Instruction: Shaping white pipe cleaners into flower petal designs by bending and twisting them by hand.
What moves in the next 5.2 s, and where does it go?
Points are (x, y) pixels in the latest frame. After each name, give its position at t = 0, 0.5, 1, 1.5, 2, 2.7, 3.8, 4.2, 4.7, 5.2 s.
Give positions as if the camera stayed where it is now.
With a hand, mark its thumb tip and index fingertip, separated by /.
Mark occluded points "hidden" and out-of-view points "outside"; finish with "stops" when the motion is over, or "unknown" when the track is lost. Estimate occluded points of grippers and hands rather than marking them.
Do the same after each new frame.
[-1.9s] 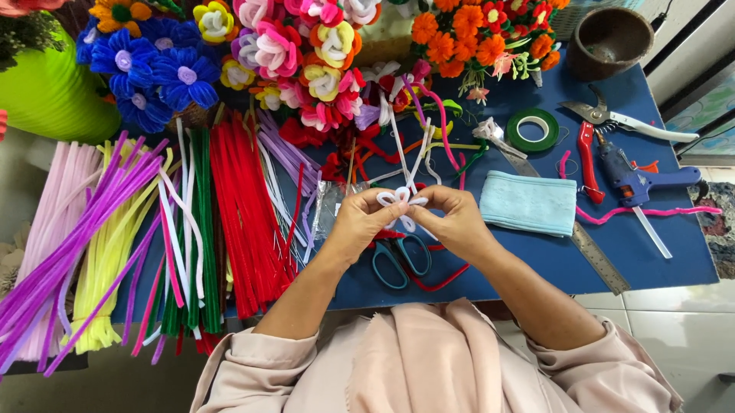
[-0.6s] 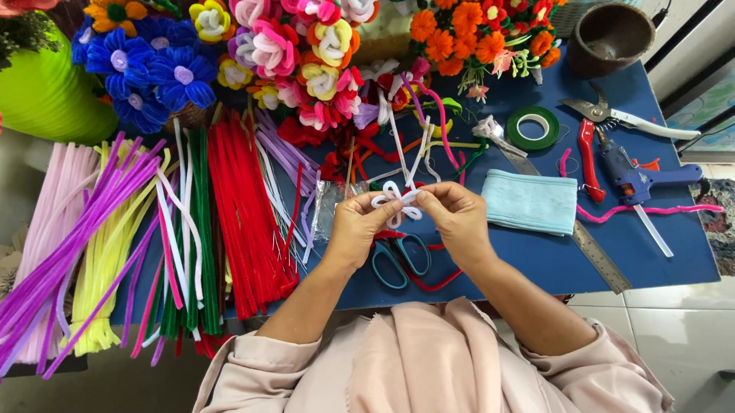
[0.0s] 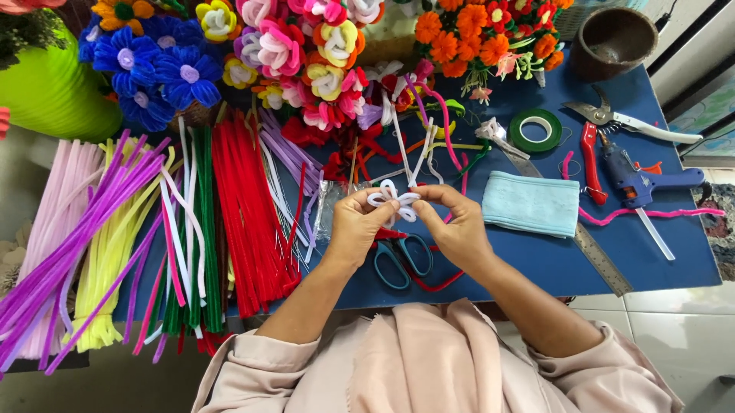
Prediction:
white pipe cleaner flower: (394, 201) (395, 209) (395, 209) (390, 213) (396, 210) (396, 204) (403, 202) (404, 207) (399, 221) (409, 212)
left hand: (401, 202)/(396, 192) (405, 211)/(402, 197) (406, 218)/(411, 204) (396, 216)/(395, 183) (402, 217)/(402, 182) (396, 206)/(396, 198) (403, 205)/(403, 202) (405, 210)/(403, 207) (404, 222)/(405, 222) (411, 212)/(410, 213)
right hand: (414, 203)/(413, 191) (407, 208)/(408, 207) (399, 213)/(408, 219) (424, 210)/(399, 204) (405, 218)/(410, 217) (414, 204)/(409, 202) (416, 205)/(409, 205) (410, 219)/(407, 215) (412, 223)/(407, 223) (411, 227)/(418, 211)

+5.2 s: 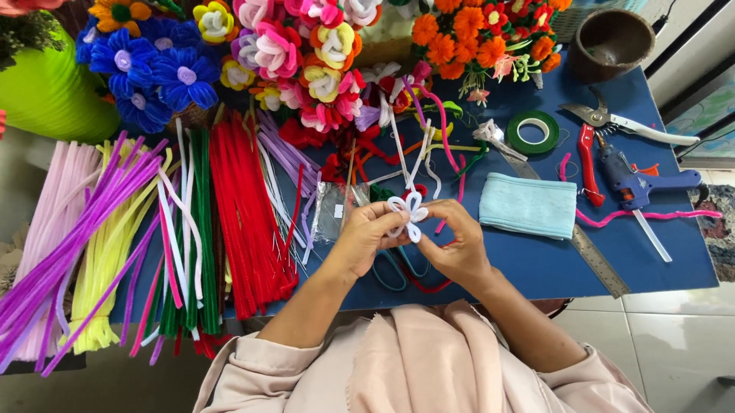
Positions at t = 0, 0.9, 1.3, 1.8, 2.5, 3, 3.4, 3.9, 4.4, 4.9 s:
white pipe cleaner flower: (408, 215) (411, 221) (411, 227) (412, 230) (413, 231) (411, 221) (409, 223) (406, 217) (420, 226) (414, 242)
left hand: (410, 214)/(409, 215) (415, 225)/(417, 215) (424, 228)/(425, 220) (418, 230)/(421, 227) (422, 228)/(424, 222) (412, 219)/(411, 212) (412, 219)/(410, 212) (407, 222)/(406, 217) (408, 241)/(418, 219) (412, 244)/(416, 236)
right hand: (410, 229)/(417, 213) (420, 223)/(418, 213) (420, 223)/(417, 217) (422, 221)/(420, 224) (424, 215)/(420, 214) (419, 231)/(419, 225) (414, 231)/(418, 222) (415, 223)/(412, 222) (422, 227)/(426, 230) (423, 240)/(423, 242)

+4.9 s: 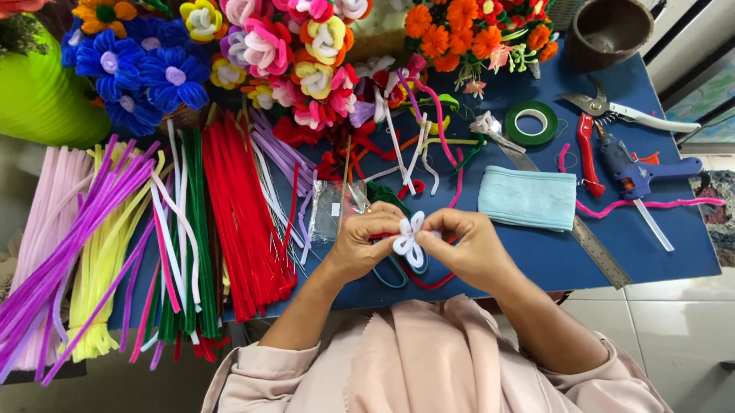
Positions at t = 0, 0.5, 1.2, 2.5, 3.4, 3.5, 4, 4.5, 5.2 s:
white pipe cleaner flower: (410, 239) (404, 225) (401, 229) (406, 260) (406, 256) (406, 255) (400, 227) stops
left hand: (409, 241)/(412, 232) (401, 228)/(402, 225) (402, 237)/(401, 231) (408, 258)/(406, 259) (406, 254)/(406, 249) (407, 254)/(406, 249) (398, 230)/(401, 225) stops
right hand: (420, 236)/(419, 239) (405, 244)/(407, 234) (405, 233)/(400, 235) (407, 233)/(415, 248) (410, 228)/(399, 235) (413, 231)/(403, 235) (407, 245)/(405, 239) (412, 238)/(407, 240) (401, 246)/(409, 245)

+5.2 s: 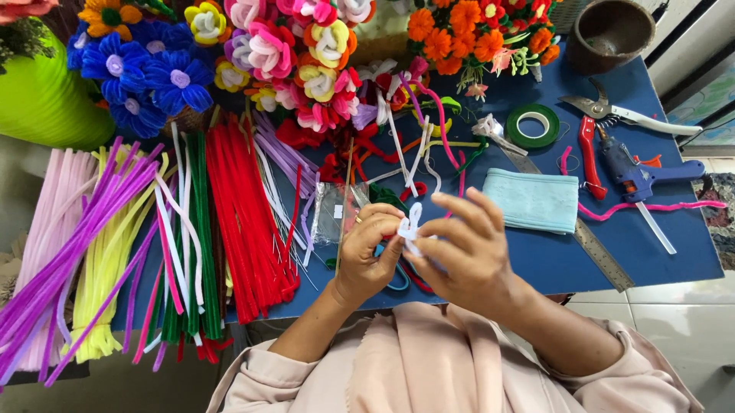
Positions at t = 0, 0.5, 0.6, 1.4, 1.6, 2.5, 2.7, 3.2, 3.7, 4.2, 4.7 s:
white pipe cleaner flower: (410, 228) (412, 239) (414, 246) (407, 226) (401, 217) (421, 256) (422, 260) (428, 243) (427, 249) (416, 233) (404, 223)
left hand: (406, 231)/(410, 229) (414, 253)/(412, 251) (416, 262)/(414, 260) (413, 237)/(413, 232) (408, 226)/(407, 222) (421, 263)/(419, 262) (421, 266)/(423, 265) (406, 241)/(412, 243) (420, 251)/(423, 258) (418, 243)/(418, 239) (405, 230)/(404, 233)
right hand: (406, 248)/(414, 247) (421, 261)/(414, 260) (425, 268)/(416, 267) (414, 254)/(413, 234) (405, 250)/(404, 240) (423, 270)/(418, 241) (419, 275)/(415, 252) (431, 248)/(432, 241) (430, 253)/(430, 255) (422, 239)/(415, 247) (411, 235)/(413, 227)

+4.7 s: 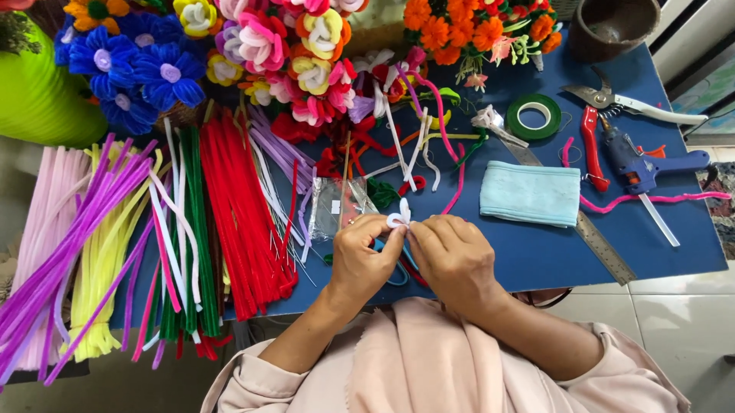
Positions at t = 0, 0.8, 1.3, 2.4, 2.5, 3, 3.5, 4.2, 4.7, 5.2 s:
white pipe cleaner flower: (401, 218) (395, 217) (399, 224) (418, 265) (419, 269) (407, 225) (408, 240) (409, 243) (405, 240) (413, 219)
left hand: (402, 225)/(402, 229) (396, 223)/(400, 225) (395, 225)/(397, 223) (419, 263)/(416, 261) (419, 268)/(419, 269) (407, 229)/(405, 220) (411, 236)/(406, 238) (410, 241)/(409, 229) (413, 244)/(412, 228) (413, 230)/(413, 216)
right hand: (409, 230)/(410, 222) (407, 228)/(401, 225) (400, 225)/(403, 233) (419, 257)/(422, 265) (417, 266)/(417, 270) (411, 231)/(412, 230) (420, 241)/(413, 229) (416, 251)/(413, 242) (410, 250)/(410, 251) (440, 232)/(443, 193)

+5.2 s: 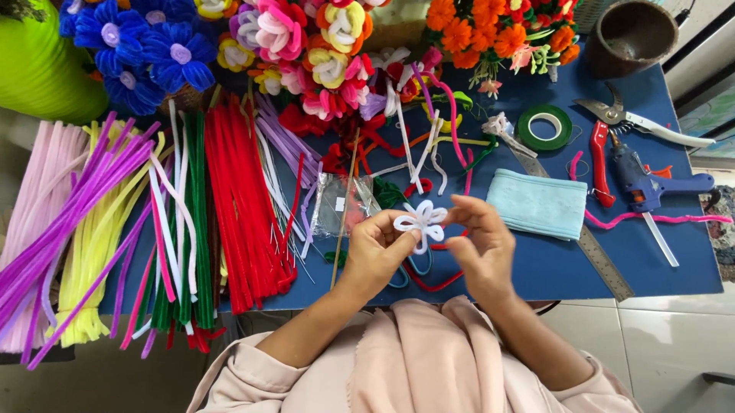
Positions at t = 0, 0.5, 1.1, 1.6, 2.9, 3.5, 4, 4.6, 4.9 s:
left hand: (420, 233)/(421, 219) (420, 223)/(423, 223) (422, 226)/(425, 225) (419, 229)/(423, 227) (422, 219)/(426, 211) (421, 227)/(425, 221) (420, 223)/(426, 235) (421, 227)/(425, 211) (410, 232)/(414, 205)
right hand: (450, 238)/(454, 199) (422, 228)/(423, 221) (427, 225)/(431, 215) (429, 226)/(427, 225) (428, 238)/(430, 223) (421, 239)/(419, 236) (432, 233)/(432, 226) (427, 234)/(421, 230) (429, 233)/(425, 228)

